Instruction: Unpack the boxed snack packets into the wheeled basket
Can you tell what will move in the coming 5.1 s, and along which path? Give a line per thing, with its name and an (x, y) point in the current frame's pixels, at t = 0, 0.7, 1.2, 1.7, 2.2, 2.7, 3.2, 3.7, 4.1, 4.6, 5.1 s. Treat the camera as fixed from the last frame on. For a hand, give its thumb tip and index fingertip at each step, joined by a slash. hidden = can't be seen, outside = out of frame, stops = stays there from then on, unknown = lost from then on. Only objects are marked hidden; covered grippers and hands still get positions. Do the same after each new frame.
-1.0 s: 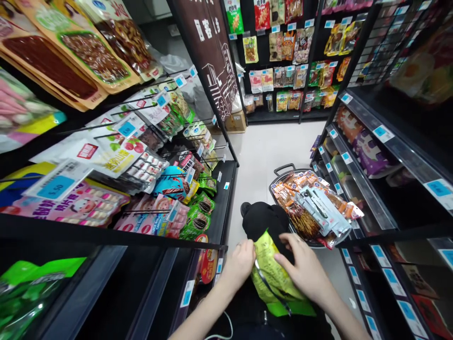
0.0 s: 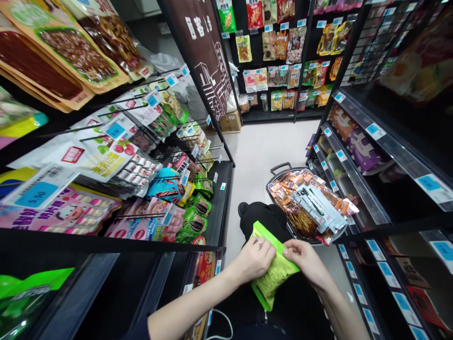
yellow snack packet with green edges: (273, 269) (279, 268) (277, 269) (274, 264) (270, 266) (278, 269) (282, 254) (264, 255) (269, 256) (298, 220) (296, 189)
left hand: (270, 251)/(269, 254) (278, 237)/(275, 241) (275, 231)/(273, 228) (267, 275)/(272, 253) (259, 287)/(258, 281) (250, 272)/(255, 284) (245, 249)/(253, 248) (242, 241)/(238, 226) (239, 244)/(240, 247) (252, 220)/(262, 217) (262, 190)/(263, 196)
right hand: (279, 252)/(280, 253) (292, 240)/(290, 243) (279, 232)/(280, 233) (278, 229)/(279, 234) (281, 230)/(285, 235) (306, 236)/(308, 240) (325, 253)/(323, 254) (292, 259)/(297, 259) (302, 263)/(302, 265) (341, 219)/(335, 215) (327, 190)/(328, 191)

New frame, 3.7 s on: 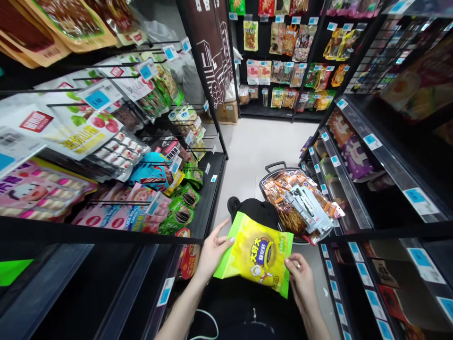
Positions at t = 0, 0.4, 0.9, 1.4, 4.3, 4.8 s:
yellow snack packet with green edges: (258, 253) (264, 254) (300, 224) (297, 193) (282, 182) (282, 182)
left hand: (237, 239)/(231, 222) (233, 240)/(233, 244) (252, 218)/(262, 215) (262, 187)/(261, 193) (309, 217)/(305, 213) (290, 233)/(308, 246)
right hand: (286, 258)/(289, 258) (296, 263)/(295, 265) (340, 223)/(337, 218) (327, 193)/(327, 194) unknown

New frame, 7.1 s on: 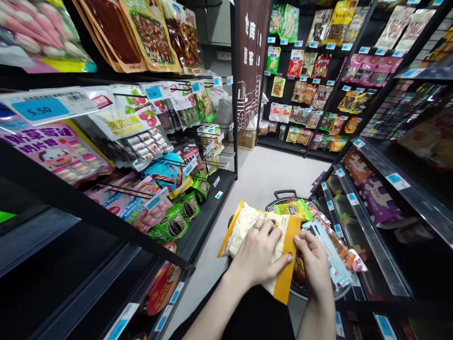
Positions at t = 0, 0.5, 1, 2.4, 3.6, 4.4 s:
left hand: (289, 257)/(280, 243) (283, 251)/(278, 251) (284, 250)/(282, 251) (294, 256)/(292, 257) (287, 263)/(293, 262) (257, 249)/(256, 244)

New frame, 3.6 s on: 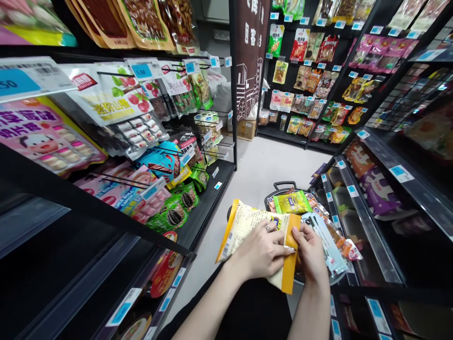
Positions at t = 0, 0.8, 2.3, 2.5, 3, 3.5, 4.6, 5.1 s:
yellow snack packet with orange edges: (259, 243) (266, 236) (265, 248) (264, 250) (260, 244) (260, 246) (260, 258) (262, 260)
left hand: (286, 254)/(292, 253) (256, 240)/(255, 235) (258, 233)/(260, 244) (261, 229)/(252, 245) (255, 218)/(248, 231) (257, 218)/(249, 231) (245, 256)/(239, 262) (246, 251)/(232, 264)
right hand: (293, 228)/(294, 234) (295, 229)/(293, 231) (255, 246)/(263, 249) (251, 246)/(261, 251) (249, 233)/(252, 241) (254, 233)/(250, 243) (265, 262)/(260, 261) (290, 262)/(287, 265)

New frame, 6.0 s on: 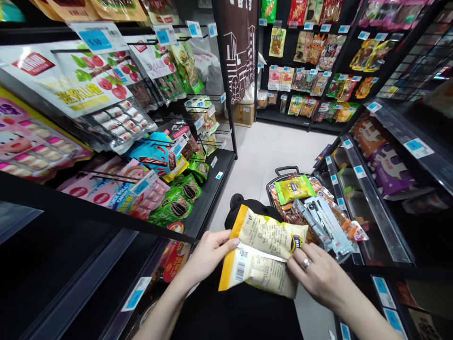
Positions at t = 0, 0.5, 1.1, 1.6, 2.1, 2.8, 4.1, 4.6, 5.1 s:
yellow snack packet with orange edges: (263, 253) (258, 259) (241, 269) (241, 271) (246, 266) (250, 263) (259, 268) (246, 270) (246, 265)
left hand: (239, 240)/(231, 254) (236, 243)/(230, 257) (219, 248)/(218, 259) stops
right hand: (297, 261)/(294, 268) (297, 263)/(300, 272) (295, 271)/(299, 278) (280, 277)/(285, 288) (285, 274)/(281, 275) (281, 278)/(279, 277) (300, 266)/(303, 278) (308, 273)/(299, 270) (286, 261)/(279, 255)

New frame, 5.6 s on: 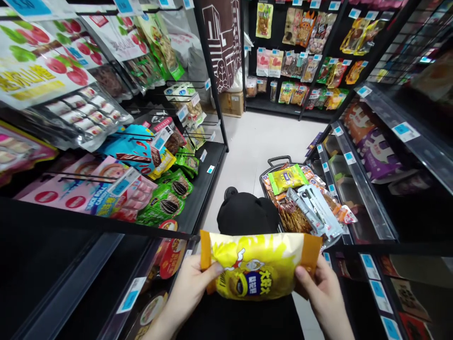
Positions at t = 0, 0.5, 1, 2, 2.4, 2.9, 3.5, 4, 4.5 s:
yellow snack packet with orange edges: (258, 265) (268, 265) (264, 289) (255, 299) (254, 293) (286, 266) (297, 171) (285, 178) (288, 179)
left hand: (222, 265)/(231, 256) (226, 257)/(237, 264) (195, 300)/(222, 292) (229, 314)/(236, 324) (209, 309)/(213, 318) (241, 270)/(249, 258) (273, 237)/(277, 222) (281, 228)/(279, 225) (284, 227)/(282, 225)
right hand: (298, 265)/(291, 255) (305, 263)/(298, 264) (297, 279)/(294, 275) (292, 271)/(283, 273) (305, 278)/(301, 288) (367, 269)/(324, 237) (324, 160)/(320, 160) (299, 169)/(297, 168) (302, 173)/(304, 172)

